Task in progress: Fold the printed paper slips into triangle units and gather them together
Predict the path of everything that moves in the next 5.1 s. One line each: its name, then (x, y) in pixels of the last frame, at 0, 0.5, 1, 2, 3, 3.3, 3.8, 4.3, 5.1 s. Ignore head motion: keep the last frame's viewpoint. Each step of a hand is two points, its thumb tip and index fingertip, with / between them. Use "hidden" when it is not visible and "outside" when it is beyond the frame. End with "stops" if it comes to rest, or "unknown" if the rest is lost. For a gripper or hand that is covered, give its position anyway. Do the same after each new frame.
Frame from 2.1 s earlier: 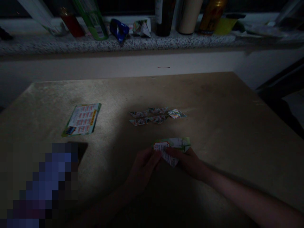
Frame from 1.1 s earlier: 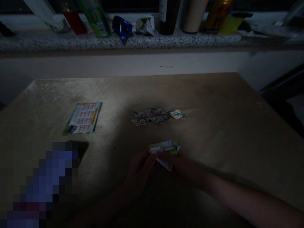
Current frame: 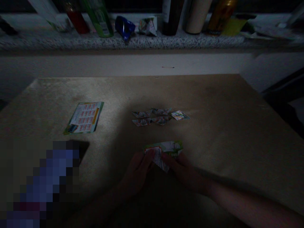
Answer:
folded printed paper slip: (164, 154) (160, 150) (156, 153) (157, 160) (160, 162) (161, 161) (161, 156) (162, 155) (162, 152)
left hand: (154, 149)/(154, 163) (151, 143)/(148, 167) (153, 153)/(155, 167) (160, 158)/(160, 171) (156, 153)/(162, 170) (157, 153)/(160, 171) (158, 151)/(159, 168) (157, 149)/(158, 168) (158, 145)/(161, 147)
right hand: (161, 153)/(152, 155) (175, 146)/(172, 158) (165, 153)/(165, 163) (166, 157)/(155, 153) (165, 160)/(156, 154) (168, 151)/(158, 154) (166, 153)/(159, 150) (167, 145)/(165, 144) (166, 147)/(165, 155)

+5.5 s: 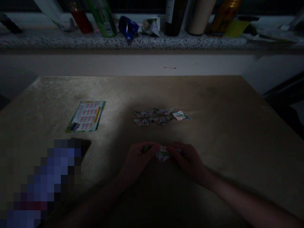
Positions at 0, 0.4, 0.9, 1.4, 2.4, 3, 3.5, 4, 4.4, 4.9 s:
folded printed paper slip: (162, 153) (162, 156) (164, 153) (162, 152) (161, 150) (161, 149) (161, 148) (160, 153) (154, 149) (156, 147)
left hand: (160, 146)/(161, 148) (163, 151)/(164, 154) (159, 148)/(167, 147) (159, 148)/(161, 146) (156, 144)/(159, 146) (151, 139)/(160, 143) (149, 141)/(154, 134) (141, 146)/(152, 155) (162, 152)/(158, 170) (161, 150)/(161, 166)
right hand: (167, 148)/(168, 159) (164, 153)/(162, 157) (169, 150)/(166, 154) (166, 150)/(164, 152) (168, 145)/(166, 155) (170, 142)/(170, 154) (172, 160)/(168, 158) (172, 166)/(170, 167) (170, 165)/(165, 158) (165, 153)/(165, 162)

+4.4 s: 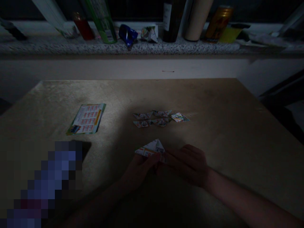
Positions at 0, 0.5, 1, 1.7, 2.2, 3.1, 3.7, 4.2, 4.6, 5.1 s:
folded printed paper slip: (153, 149) (155, 148) (152, 150) (151, 151) (151, 151) (158, 151) (161, 149) (164, 145) (164, 147) (170, 163)
left hand: (161, 152)/(157, 171) (160, 151)/(160, 166) (160, 152)/(159, 168) (161, 152)/(157, 170) (161, 153)/(159, 173) (159, 146)/(155, 171) (154, 145)/(153, 167) (151, 145)/(155, 164) (150, 144)/(151, 160) (160, 153)/(156, 169)
right hand: (168, 165)/(164, 159) (164, 154)/(164, 162) (164, 152)/(166, 162) (167, 146)/(170, 171) (163, 154)/(166, 170) (166, 154)/(171, 172) (168, 151)/(180, 167) (170, 144)/(175, 164) (168, 148)/(171, 163) (163, 155)/(162, 154)

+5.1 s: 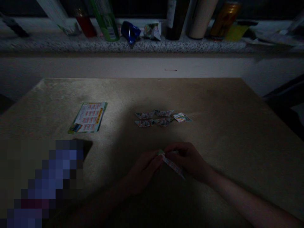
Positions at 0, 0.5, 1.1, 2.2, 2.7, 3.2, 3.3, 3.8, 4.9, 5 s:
folded printed paper slip: (172, 164) (174, 167) (175, 169) (172, 159) (170, 159) (171, 159) (171, 157) (165, 146) stops
left hand: (162, 154)/(158, 170) (162, 152)/(160, 169) (162, 152)/(157, 169) (161, 159)/(159, 166) (156, 149)/(152, 168) (160, 154)/(160, 167) (159, 154)/(160, 166) (154, 145)/(154, 162) (154, 148)/(155, 156) (154, 147)/(154, 156)
right hand: (165, 155)/(164, 155) (166, 156)/(164, 154) (166, 160)/(163, 161) (166, 156)/(171, 168) (166, 156)/(168, 168) (168, 154)/(172, 166) (170, 151)/(173, 164) (173, 145)/(179, 159) (175, 142)/(179, 156) (176, 141)/(180, 156)

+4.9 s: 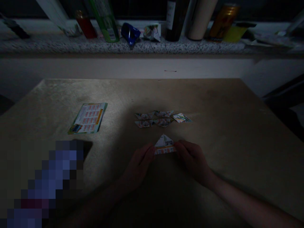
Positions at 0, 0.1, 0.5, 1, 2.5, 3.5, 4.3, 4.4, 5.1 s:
folded printed paper slip: (164, 146) (165, 145) (165, 146) (167, 144) (165, 150) (161, 148) (164, 150) (165, 153) (167, 157)
left hand: (154, 149)/(155, 156) (154, 148)/(154, 156) (156, 148)/(152, 161) (163, 153)/(157, 132) (164, 149)/(170, 153) (159, 148)/(163, 149) (163, 148)/(166, 160) (165, 152)/(166, 160) (171, 164)/(171, 178)
right hand: (175, 142)/(178, 156) (175, 142)/(180, 156) (176, 142)/(179, 156) (177, 140)/(183, 156) (172, 152)/(167, 138) (173, 154)/(162, 148) (168, 148)/(173, 143) (165, 150)/(171, 146) (168, 147)/(169, 158)

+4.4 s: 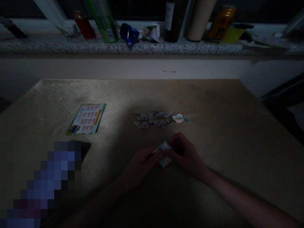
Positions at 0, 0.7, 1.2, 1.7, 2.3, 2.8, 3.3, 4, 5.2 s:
folded printed paper slip: (164, 154) (166, 158) (167, 160) (165, 157) (162, 150) (162, 152) (164, 154) (160, 155) (163, 149)
left hand: (164, 153)/(165, 161) (170, 165)/(170, 179) (171, 168)/(170, 182) (170, 163)/(170, 178) (167, 158)/(166, 167) (154, 147)/(156, 166) (156, 149)/(157, 163) (155, 148)/(154, 164) (162, 163)/(163, 150)
right hand: (164, 151)/(170, 147) (167, 148)/(168, 159) (162, 154)/(170, 164) (166, 145)/(171, 158) (167, 147)/(170, 160) (167, 155)/(170, 167) (161, 164)/(166, 176) (164, 170)/(160, 158) (169, 162)/(169, 155)

